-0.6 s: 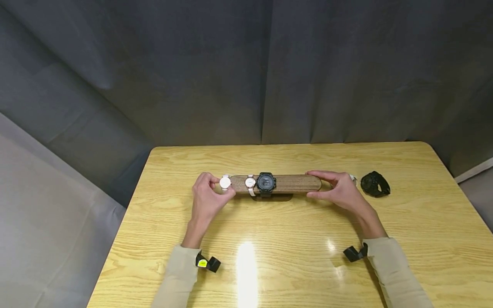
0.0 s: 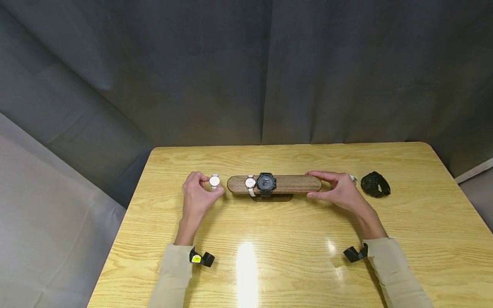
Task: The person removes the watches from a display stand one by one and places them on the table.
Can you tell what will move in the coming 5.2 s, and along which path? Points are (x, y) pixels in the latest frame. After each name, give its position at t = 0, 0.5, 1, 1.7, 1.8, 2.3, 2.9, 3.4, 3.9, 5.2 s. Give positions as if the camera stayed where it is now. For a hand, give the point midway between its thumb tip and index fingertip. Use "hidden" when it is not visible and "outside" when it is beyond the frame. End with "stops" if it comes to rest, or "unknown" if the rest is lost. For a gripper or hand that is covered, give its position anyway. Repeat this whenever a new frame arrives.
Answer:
white watch with larger round face: (214, 181) (212, 184) (213, 185) (212, 185) (213, 185) (213, 186) (213, 187) (213, 187) (205, 186) (205, 186)
left hand: (222, 184) (220, 186) (220, 187) (220, 188) (220, 188) (220, 189) (220, 190) (223, 188) (223, 177) (245, 180)

